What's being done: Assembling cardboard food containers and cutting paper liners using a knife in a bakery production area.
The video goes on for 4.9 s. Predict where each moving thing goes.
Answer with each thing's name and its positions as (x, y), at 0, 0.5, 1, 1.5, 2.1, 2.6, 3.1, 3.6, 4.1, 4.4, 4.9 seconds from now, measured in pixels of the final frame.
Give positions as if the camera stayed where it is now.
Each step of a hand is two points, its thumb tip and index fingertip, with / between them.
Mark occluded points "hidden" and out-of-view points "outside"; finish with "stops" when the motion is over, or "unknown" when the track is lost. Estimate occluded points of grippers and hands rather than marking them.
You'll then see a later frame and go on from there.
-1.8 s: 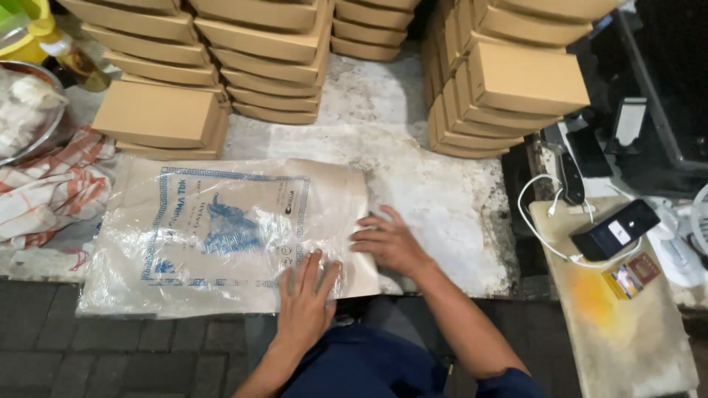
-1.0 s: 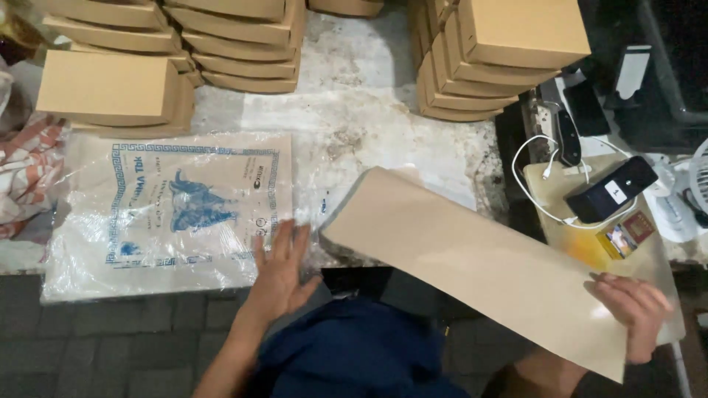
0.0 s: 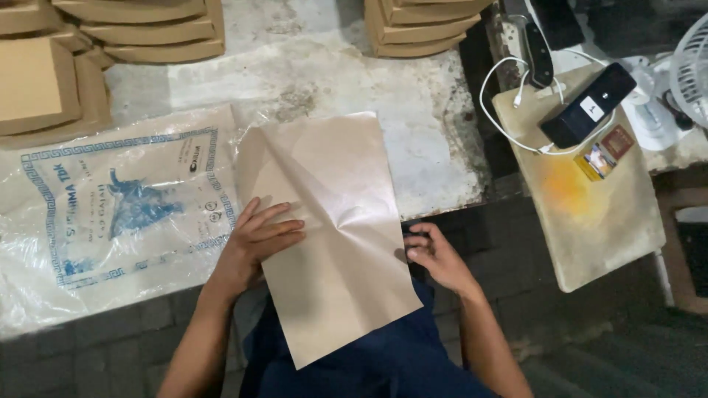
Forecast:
brown wrapping paper sheet: (332, 230) (381, 207) (359, 160) (356, 168) (356, 163) (355, 164) (355, 160) (356, 164) (354, 155) (357, 152) (358, 144)
left hand: (290, 245)/(309, 237) (300, 238)/(323, 232) (302, 213)/(287, 227) (295, 216)/(294, 201) (295, 212)/(294, 202) (310, 209)/(329, 191) (336, 217)/(331, 188) (324, 226)/(327, 186) (325, 223)/(323, 181) (328, 220)/(328, 180) (313, 225)/(313, 183)
right hand: (409, 251)/(411, 230) (474, 213)/(454, 198) (435, 176)/(443, 176) (432, 190)/(438, 194) (430, 187)/(437, 191) (429, 188)/(437, 191) (360, 212)/(370, 206) (412, 203)/(423, 206) (397, 204)/(404, 206) (351, 205)/(363, 207) (454, 171)/(465, 171)

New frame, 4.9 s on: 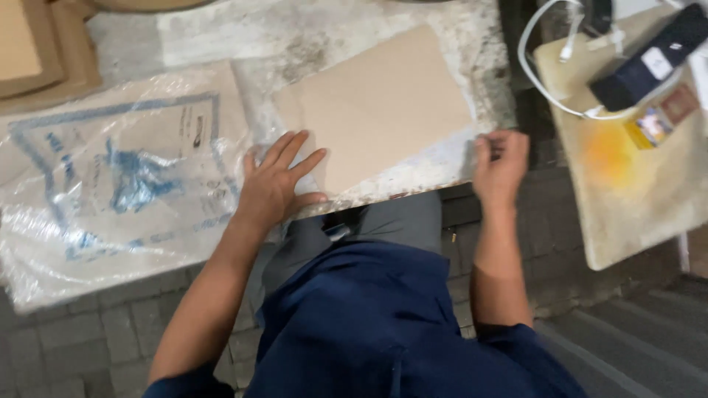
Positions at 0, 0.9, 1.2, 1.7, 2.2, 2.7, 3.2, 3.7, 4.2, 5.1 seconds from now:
brown wrapping paper sheet: (374, 111) (353, 89) (341, 107) (346, 105) (352, 100) (360, 114) (365, 109) (360, 110) (358, 110) (363, 145)
black-handled chef's knife: (597, 15) (649, 29) (666, 34) (466, 234) (436, 246) (433, 246) (406, 216) (426, 208) (424, 194) (428, 200)
left hand: (324, 200)/(323, 154) (340, 164)/(306, 115) (357, 194)/(319, 152) (353, 199)/(357, 149) (396, 185)/(388, 126) (395, 203)/(393, 145) (422, 178)/(417, 123) (421, 177)/(417, 121) (419, 178)/(416, 123) (418, 159)/(411, 112)
right hand: (479, 140)/(491, 140) outside (666, 69)/(694, 40) (475, 294)/(471, 271) (455, 300)/(448, 280) (447, 291)/(441, 271) (406, 241)/(401, 235) (422, 238)/(413, 233) (421, 234)/(414, 220) (419, 242)/(416, 221)

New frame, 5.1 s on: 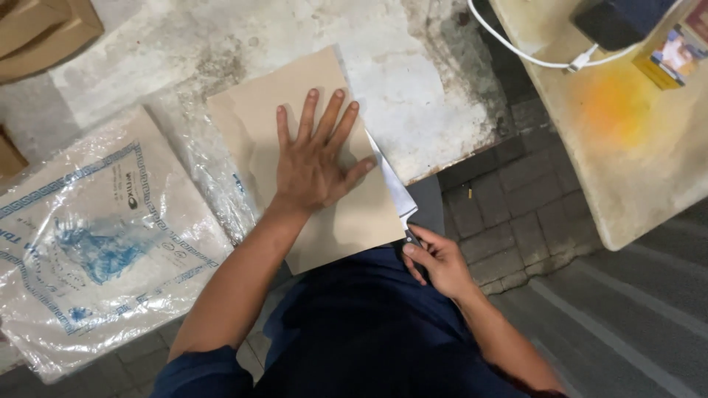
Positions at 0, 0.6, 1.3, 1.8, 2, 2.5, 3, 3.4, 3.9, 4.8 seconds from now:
brown wrapping paper sheet: (306, 160) (312, 181) (304, 183) (308, 185) (309, 186) (313, 189) (301, 168) (240, 90) (208, 146) (306, 128)
black-handled chef's knife: (400, 199) (402, 208) (381, 170) (432, 150) (421, 142) (417, 143) (398, 105) (399, 78) (410, 85) (410, 85)
left hand: (373, 161)/(355, 102) (375, 176)/(363, 113) (366, 149)/(355, 91) (365, 155)/(356, 94) (363, 154)/(331, 85) (338, 142)/(327, 95) (237, 69)/(250, 64) (116, 69)/(124, 71) (175, 194)/(124, 185) (283, 193)/(278, 203)
right hand: (401, 244)/(394, 221) (410, 265)/(403, 240) (386, 229)/(381, 210) (418, 221)/(415, 201) (422, 227)/(425, 203) (442, 209)/(447, 174) (448, 163)/(441, 133) (440, 130)/(436, 98) (370, 193)/(373, 146) (380, 158)/(388, 133)

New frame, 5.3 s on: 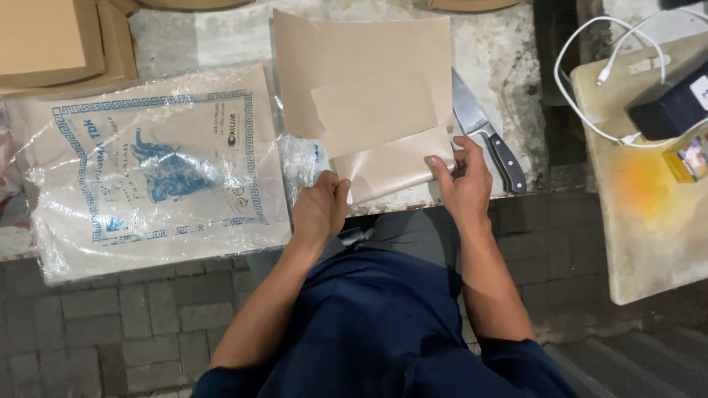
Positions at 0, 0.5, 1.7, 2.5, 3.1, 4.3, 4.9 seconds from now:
brown wrapping paper sheet: (378, 135) (376, 142) (371, 142) (371, 141) (372, 141) (360, 142) (370, 150)
left hand: (345, 181)/(334, 189) (345, 182)/(335, 188) (351, 189)/(363, 167) (364, 203)/(358, 161) (365, 204)/(363, 163) (368, 211)/(358, 159) (395, 207)/(381, 168)
right hand: (430, 160)/(455, 142) (429, 163)/(448, 151) (421, 160)/(438, 146) (423, 160)/(439, 147) (423, 162)/(439, 147) (415, 200)/(424, 178) (435, 194)/(454, 168)

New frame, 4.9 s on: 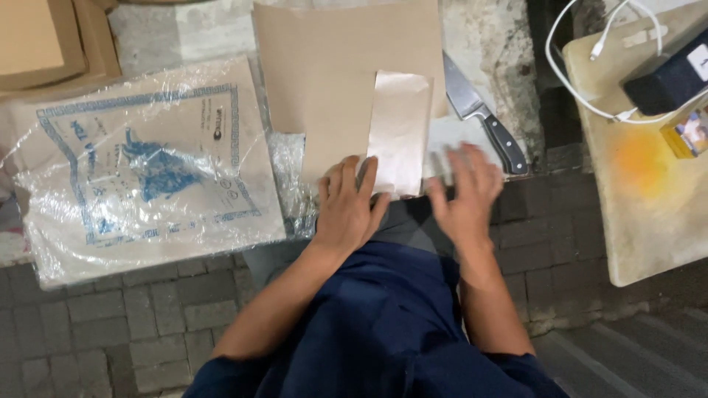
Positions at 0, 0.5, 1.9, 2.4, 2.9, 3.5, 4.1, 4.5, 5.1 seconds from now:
brown wrapping paper sheet: (360, 138) (364, 130) (367, 136) (367, 136) (371, 140) (372, 136) (377, 150) stops
black-handled chef's knife: (473, 107) (474, 101) (449, 253) (450, 253) (439, 236) (430, 205) (438, 206) (430, 181) (473, 177)
left hand: (388, 196)/(372, 156) (377, 191)/(379, 160) (396, 188)/(395, 162) (396, 189)/(397, 164) (430, 169)/(433, 127) (437, 176)/(438, 120) (436, 190)/(443, 134) (436, 164)/(438, 114) (435, 163)/(431, 105)
right hand: (428, 180)/(446, 153) (490, 147)/(503, 132) (455, 294)/(456, 305) (454, 291)/(457, 303) (437, 264)/(444, 280) (422, 227)/(424, 245) (429, 245)/(430, 261) (416, 218)/(413, 232) (459, 221)/(452, 228)

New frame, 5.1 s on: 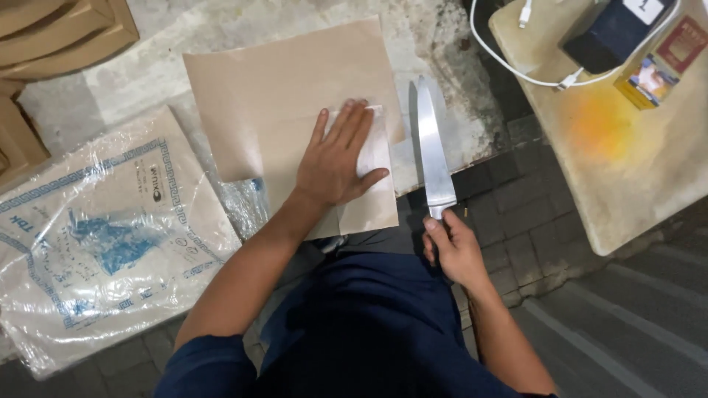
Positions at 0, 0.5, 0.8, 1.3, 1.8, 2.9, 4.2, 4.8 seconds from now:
brown wrapping paper sheet: (326, 175) (327, 205) stops
small glossy paper liner strip: (374, 155) (365, 170) (309, 157) (300, 166) (300, 166) hidden (304, 159) (349, 147)
black-handled chef's knife: (436, 171) (411, 121) (404, 110) (407, 115) stops
kraft cardboard food box: (7, 144) (7, 144) (7, 144) (7, 144) outside (362, 167) (139, 127) (195, 119)
left hand: (389, 169)/(372, 111) (345, 129)/(349, 111) (253, 155)/(248, 136) (193, 256)/(150, 218) outside (294, 244)/(264, 205) (111, 225)/(70, 211) (137, 227)/(98, 205)
right hand: (431, 219)/(426, 227) (445, 171)/(448, 140) (440, 151)/(438, 125) (487, 154)/(477, 103) (341, 225)/(334, 218) (373, 232)/(378, 124) (345, 197)/(339, 154) (414, 164)/(417, 160)

